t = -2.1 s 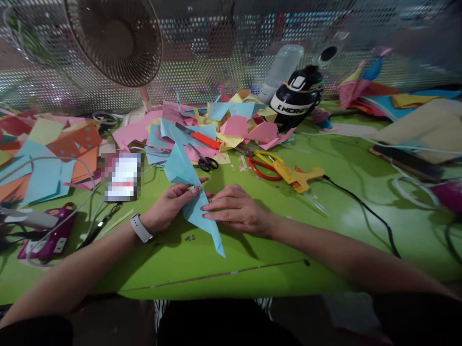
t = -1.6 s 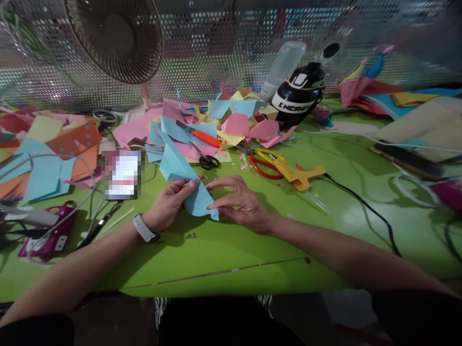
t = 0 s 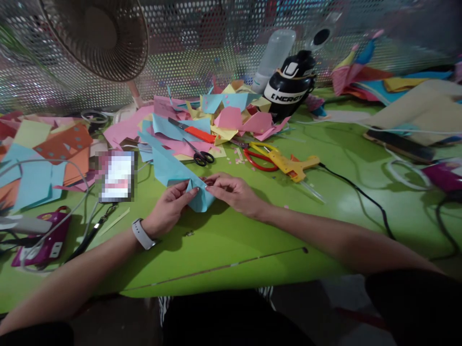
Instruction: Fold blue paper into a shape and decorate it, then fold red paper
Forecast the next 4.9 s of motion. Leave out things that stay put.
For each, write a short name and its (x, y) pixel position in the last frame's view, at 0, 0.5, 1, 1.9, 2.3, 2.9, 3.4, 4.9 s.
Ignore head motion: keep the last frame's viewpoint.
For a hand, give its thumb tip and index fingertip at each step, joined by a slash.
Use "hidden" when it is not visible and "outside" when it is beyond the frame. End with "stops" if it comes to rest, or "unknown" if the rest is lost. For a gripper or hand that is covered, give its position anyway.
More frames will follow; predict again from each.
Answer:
folded light blue paper: (182, 175) (181, 174) (180, 174) (179, 176) (175, 174) (176, 176) (177, 175) (172, 173)
left hand: (202, 190)/(206, 185) (201, 188)/(205, 184) (202, 190)/(205, 185) (203, 191)/(203, 189) (200, 187)/(201, 184) (201, 190)/(200, 186) (200, 188)/(200, 185) (198, 183)/(196, 181)
right hand: (207, 190)/(213, 198) (207, 188)/(215, 198) (208, 189)/(216, 199) (206, 193)/(215, 203) (206, 191)/(213, 195) (202, 198)/(213, 206) (201, 197)/(212, 205) (207, 199)/(212, 187)

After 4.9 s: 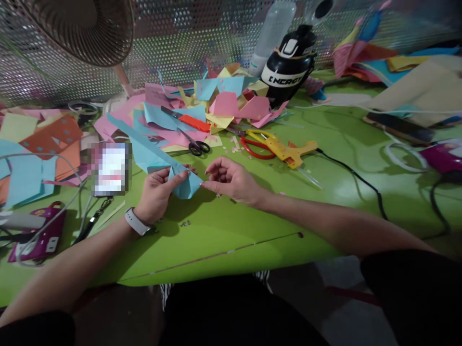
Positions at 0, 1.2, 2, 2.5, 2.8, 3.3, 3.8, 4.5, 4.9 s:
folded light blue paper: (165, 163) (182, 176) (163, 165) (163, 165) (163, 165) (166, 169) (166, 167) (199, 188) (206, 160)
left hand: (191, 174)/(190, 171) (198, 187)/(200, 183) (193, 179)/(193, 175) (195, 179)/(194, 174) (195, 179)/(194, 175) (196, 178)/(194, 176) (194, 177)/(193, 175) (209, 217)/(210, 215) (156, 150)/(170, 151)
right hand: (201, 189)/(206, 177) (213, 201)/(207, 205) (199, 197)/(202, 197) (199, 197)/(201, 199) (200, 195)/(201, 201) (195, 201)/(199, 205) (195, 196)/(203, 203) (200, 192)/(214, 194) (210, 169)/(206, 177)

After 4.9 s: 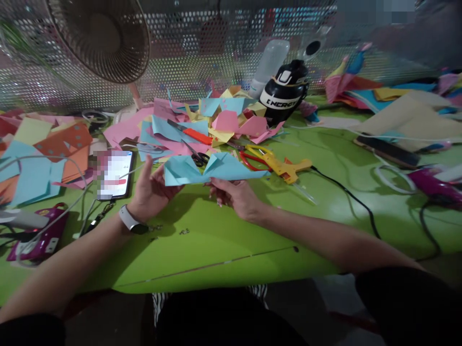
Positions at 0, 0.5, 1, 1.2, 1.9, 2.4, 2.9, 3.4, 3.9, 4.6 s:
folded light blue paper: (208, 170) (198, 180) (195, 186) (194, 190) (194, 188) (191, 182) (187, 173) (189, 176) (186, 173) (185, 175)
left hand: (162, 159)/(175, 160) (192, 182)/(196, 186) (189, 182)/(189, 190) (191, 185)/(194, 189) (193, 184)/(194, 191) (191, 183)/(192, 188) (195, 190)/(201, 187) (193, 185)/(194, 186) (193, 188)/(198, 182) (198, 192)/(201, 185)
right hand: (211, 179)/(207, 186) (200, 196)/(199, 207) (210, 200)/(195, 205) (206, 209)/(193, 209) (209, 218)/(197, 220) (207, 213)/(197, 215) (204, 196)/(196, 189) (203, 207)/(200, 209) (205, 197)/(201, 189) (203, 195)/(197, 182)

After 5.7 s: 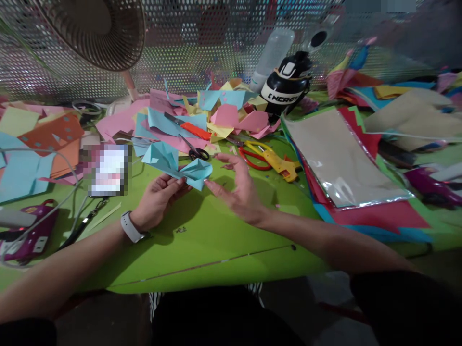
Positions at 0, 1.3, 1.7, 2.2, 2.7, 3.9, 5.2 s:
folded light blue paper: (179, 169) (180, 170) (181, 171) (181, 170) (178, 172) (175, 174) (172, 180)
left hand: (187, 180)/(186, 177) (190, 182)/(190, 170) (189, 182)/(190, 168) (190, 183)/(190, 169) (199, 191)/(197, 201) (196, 185)/(193, 200) (196, 187)/(195, 191)
right hand: (207, 181)/(214, 157) (198, 190)/(200, 192) (198, 190)/(200, 190) (198, 190)/(201, 191) (197, 196)/(200, 195) (197, 193)/(201, 203) (201, 192)/(208, 199)

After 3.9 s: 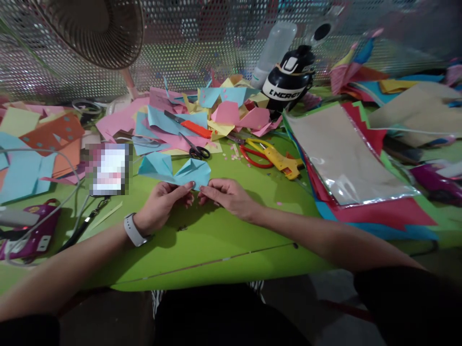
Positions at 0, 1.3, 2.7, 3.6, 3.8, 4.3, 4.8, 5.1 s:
stack of colored paper sheets: (348, 165) (348, 165) (348, 165) (355, 155) (355, 155) (406, 108) (263, 76) (174, 56)
left hand: (196, 184)/(194, 199) (196, 186)/(195, 189) (199, 183)/(193, 185) (200, 190)/(198, 194) (200, 190)/(198, 193) (201, 189)/(198, 196) (199, 191)/(198, 205) (197, 191)/(197, 208)
right hand: (198, 192)/(202, 201) (202, 190)/(208, 198) (354, 180)/(353, 175) (297, 164)/(306, 156) (307, 167)/(307, 160) (397, 142)/(394, 137) unknown

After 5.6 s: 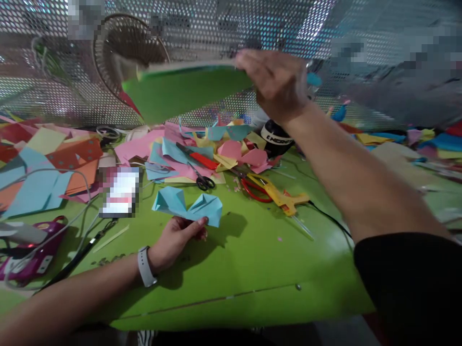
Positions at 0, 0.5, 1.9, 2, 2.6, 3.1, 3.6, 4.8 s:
folded light blue paper: (188, 208) (188, 210) (188, 205) (188, 205) (186, 204) (185, 215) (185, 214) (206, 189)
stack of colored paper sheets: (189, 86) (196, 142) (202, 148) stops
left hand: (209, 221)/(206, 236) (210, 223)/(207, 235) (210, 218)/(206, 224) (210, 219)/(206, 225) (208, 216)/(205, 225) (215, 221)/(209, 230) (213, 220)/(207, 231) (180, 182)/(179, 196)
right hand: (244, 76)/(230, 70) (217, 153)/(208, 145) (214, 206)/(220, 222) (215, 207)/(219, 221) (209, 222)/(213, 227) (212, 217)/(217, 226) (210, 225)/(215, 235) (231, 198)/(234, 211)

